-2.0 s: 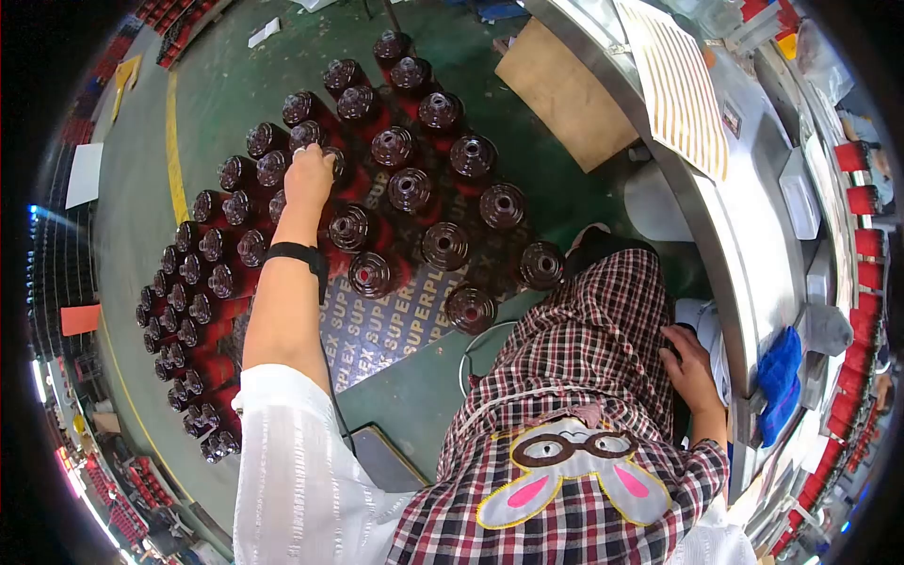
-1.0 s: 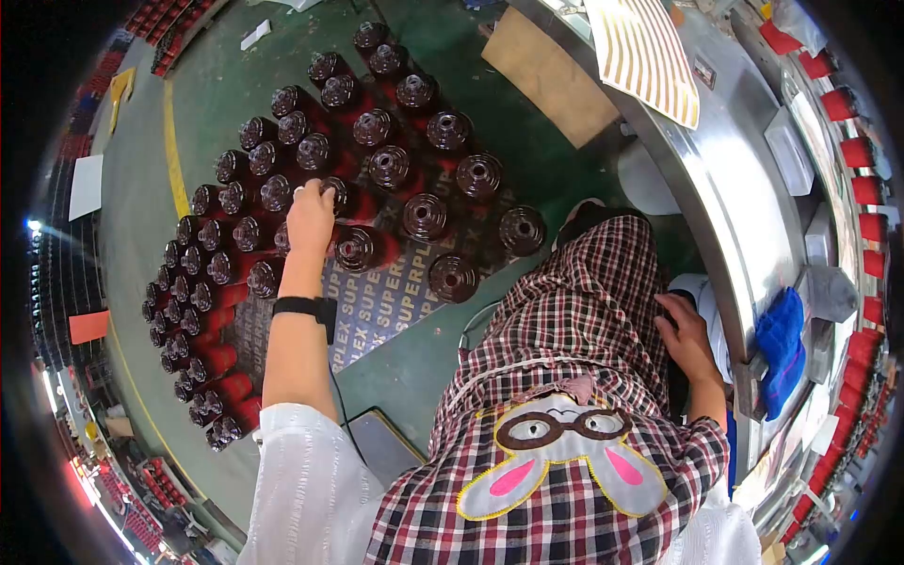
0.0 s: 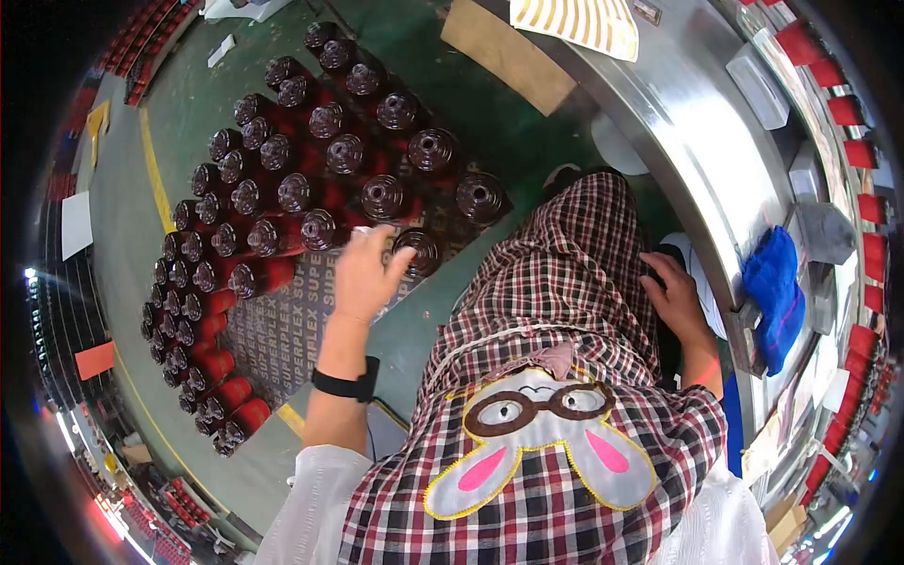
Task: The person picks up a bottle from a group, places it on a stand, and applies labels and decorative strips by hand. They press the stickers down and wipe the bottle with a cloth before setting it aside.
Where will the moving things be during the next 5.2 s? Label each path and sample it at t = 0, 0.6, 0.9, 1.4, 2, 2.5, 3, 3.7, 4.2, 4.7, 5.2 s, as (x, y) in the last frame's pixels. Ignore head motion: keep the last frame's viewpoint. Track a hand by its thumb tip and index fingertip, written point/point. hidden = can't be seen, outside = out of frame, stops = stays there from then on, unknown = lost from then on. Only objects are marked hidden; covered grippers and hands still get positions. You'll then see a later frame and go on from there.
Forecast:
small white wiping cloth: (362, 232) (379, 240) (371, 234) hidden hidden (334, 234) hidden hidden hidden hidden (746, 170)
left hand: (407, 249)/(390, 229) (416, 250)/(400, 244) (413, 241)/(396, 235) (325, 117)/(313, 110) (327, 109)/(306, 102) (376, 242)/(364, 222) (521, 313)/(510, 306) (519, 308)/(508, 305) (526, 305)/(518, 299) (593, 304)/(591, 295) (754, 203)/(756, 202)
right hand: (645, 280)/(644, 255) (646, 281)/(646, 257) (647, 282)/(647, 258) (654, 296)/(656, 272) (650, 287)/(646, 263) (637, 268)/(630, 244) (636, 270)/(632, 246) (644, 273)/(639, 264) (650, 276)/(643, 272) (686, 343)/(680, 329) unknown

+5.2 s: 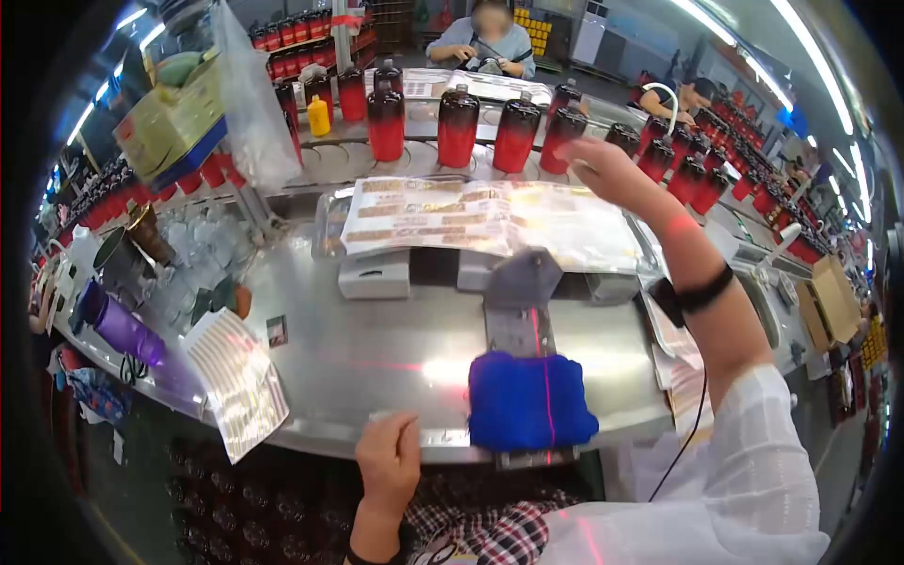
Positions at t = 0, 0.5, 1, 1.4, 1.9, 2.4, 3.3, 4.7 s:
red and black gradient bottle: (517, 134) (496, 132) (632, 217) (545, 360) (553, 343) (555, 343) (519, 355) (550, 341)
green squeegee with black grip: hidden hidden (694, 190) (716, 322) (712, 415) hidden hidden hidden
small white wiping cloth: (384, 417) (388, 416) hidden hidden hidden (504, 368) hidden (498, 360)
left hand: (410, 424)/(412, 419) (413, 418)/(414, 412) (523, 322)/(487, 233) (526, 318)/(545, 324) (559, 336)/(503, 291) (534, 417)/(541, 341) (547, 403)/(491, 336) (547, 410)/(523, 325)
right hand: (574, 164)/(562, 156) (494, 102)/(502, 97) (656, 137)/(664, 148) (582, 310)/(565, 287) (714, 401)/(708, 381) (657, 407)/(658, 377) (665, 257)/(645, 242) (670, 268)/(680, 262)

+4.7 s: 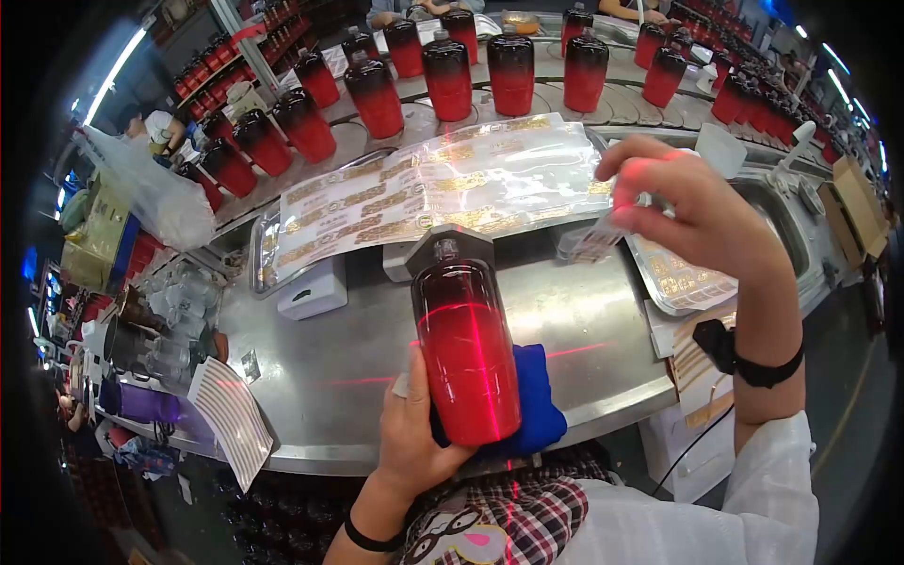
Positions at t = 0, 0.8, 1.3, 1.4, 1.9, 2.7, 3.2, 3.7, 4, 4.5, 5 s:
gold logo decal with large characters: (593, 237) (460, 338) (465, 331) (463, 331) (461, 331) stops
left hand: (487, 423)/(417, 343) (492, 441)/(413, 344) (474, 351)/(408, 289) (467, 350)/(413, 292) (437, 336)/(414, 288) (453, 341)/(417, 290) (462, 343)/(416, 289) (465, 343)/(417, 292) (466, 343)/(417, 291) (465, 344)/(416, 292) (424, 285)/(427, 261)
right hand: (621, 222)/(637, 208) (453, 296)/(458, 277) (456, 290)/(460, 268) (455, 289)/(461, 268) (449, 284)/(469, 269) (448, 282)/(465, 267) (449, 281)/(466, 267) (448, 281)/(468, 268) (448, 281)/(468, 268) (450, 271)/(466, 257) (483, 328)/(467, 273)

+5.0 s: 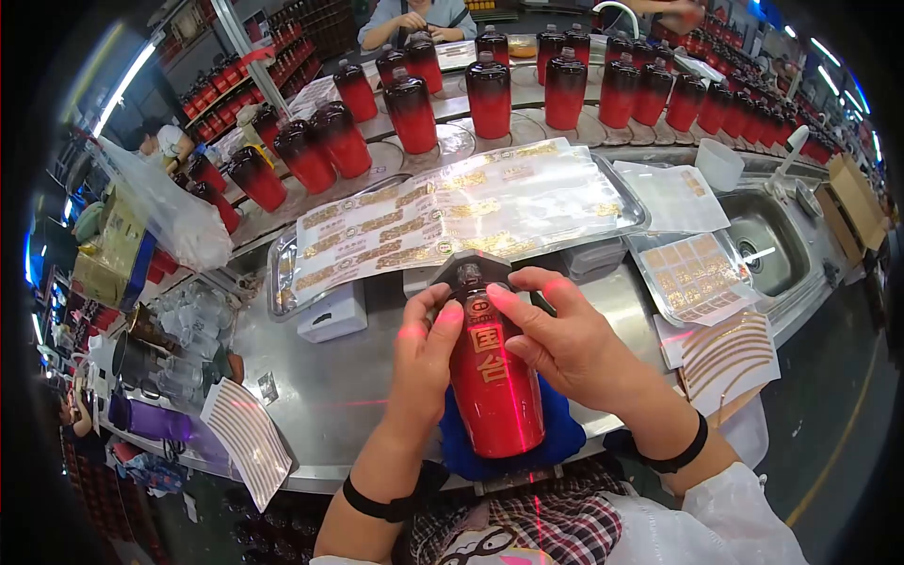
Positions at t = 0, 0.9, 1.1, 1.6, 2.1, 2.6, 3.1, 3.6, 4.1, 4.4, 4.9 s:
green squeegee with black grip: hidden hidden (502, 267) (541, 293) (527, 280) (540, 338) (540, 334) (528, 309) (551, 377) (547, 361) (494, 410)
small white wiping cloth: hidden hidden hidden hidden (458, 350) (467, 340) (476, 330) (457, 343) (454, 356) (449, 383) (439, 397)
left hand: (453, 307)/(452, 285) (461, 305)/(456, 289) (471, 307)/(461, 290) (498, 340)/(475, 275) (503, 390)/(494, 323) (475, 376)/(474, 329) (504, 367)/(510, 314) (462, 378)/(446, 329) (483, 406)/(452, 343) (510, 425)/(480, 352) (497, 428)/(461, 363)
right hand: (510, 346)/(496, 295) (514, 336)/(500, 288) (504, 283)/(495, 248) (533, 264)/(530, 248) (524, 297)/(523, 269) (530, 324)/(529, 310) (539, 312)/(533, 309) (525, 317)/(528, 296) (541, 370)/(538, 355) (546, 336)/(546, 336) (511, 417)/(507, 403)

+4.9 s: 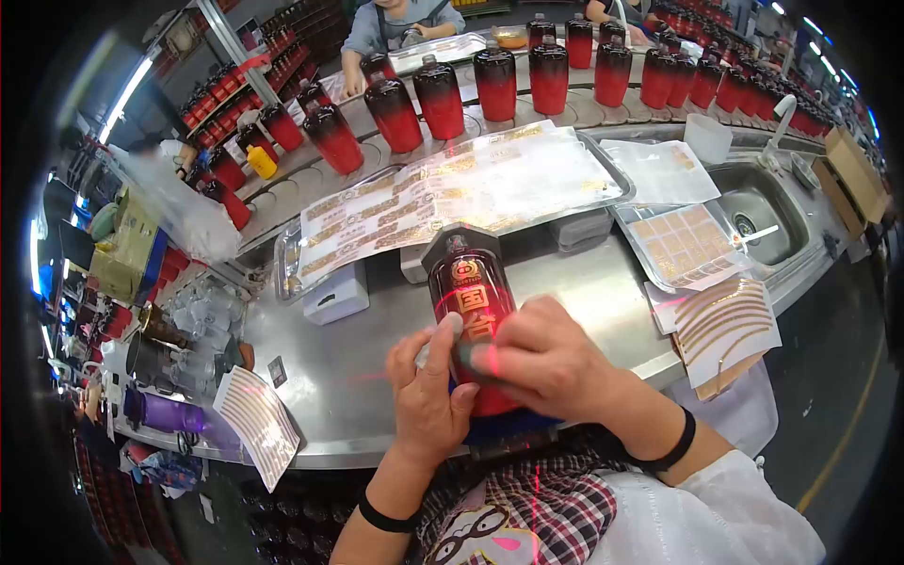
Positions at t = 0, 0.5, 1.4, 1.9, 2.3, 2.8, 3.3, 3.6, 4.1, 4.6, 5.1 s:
green squeegee with black grip: (477, 360) (536, 322) (564, 310) (581, 301) hidden hidden hidden hidden hidden hidden hidden
small white wiping cloth: (428, 353) (467, 326) (423, 332) (444, 290) (449, 346) (442, 353) (426, 350) (415, 348) (416, 375) hidden hidden
left hand: (484, 381)/(448, 321) (515, 371)/(494, 302) (442, 351)/(406, 304) (485, 332)/(479, 268) (490, 393)/(471, 328) (473, 397)/(459, 344) (445, 379)/(427, 328) (477, 390)/(471, 366) (473, 397)/(464, 405) (474, 384)/(447, 365) (473, 387)/(442, 350)
right hand: (494, 368)/(488, 353) (532, 303)/(535, 300) (463, 335)/(460, 325) (578, 294)/(579, 272) (592, 175)/(559, 161) (586, 158)/(592, 152) (577, 147)/(585, 146) (502, 378)/(511, 372) (522, 384)/(529, 379) (525, 382)/(534, 373) (516, 383)/(536, 367)

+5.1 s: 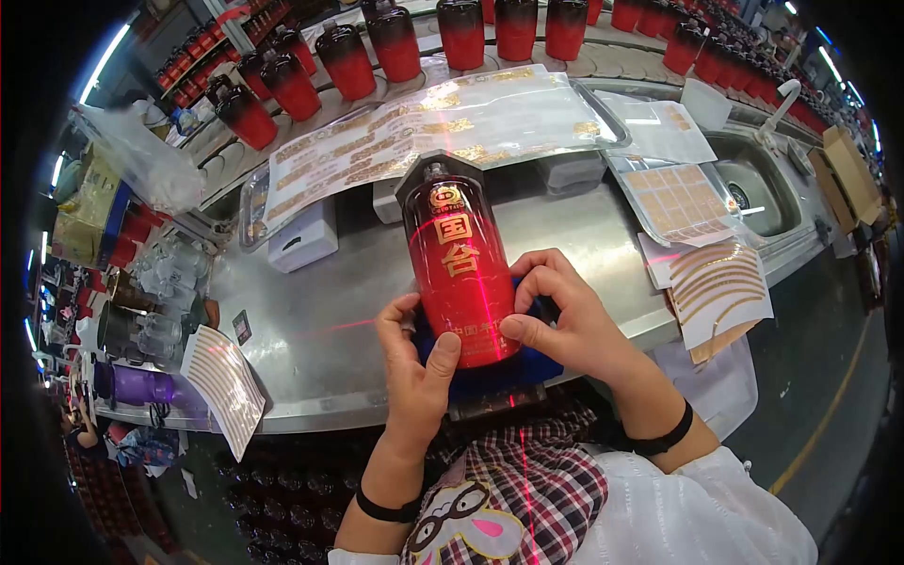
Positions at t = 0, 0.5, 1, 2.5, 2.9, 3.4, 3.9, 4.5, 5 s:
green squeegee with black grip: hidden hidden (544, 303) (539, 303) (545, 321) (534, 324) (493, 403) (507, 376) (622, 181)
left hand: (453, 334)/(416, 292) (454, 332)/(417, 288) (430, 328)/(416, 287) (448, 328)/(418, 288) (456, 351)/(410, 297) (470, 387)/(429, 335) (469, 389)/(416, 339) (461, 380)/(414, 335) (501, 379)/(488, 315)
right hand: (503, 330)/(524, 313) (500, 331)/(526, 310) (509, 313)/(525, 306) (517, 309)/(531, 274) (536, 312)/(541, 287) (527, 315)/(530, 291) (513, 387)/(504, 371) (501, 355)/(495, 328) (638, 200)/(619, 171)

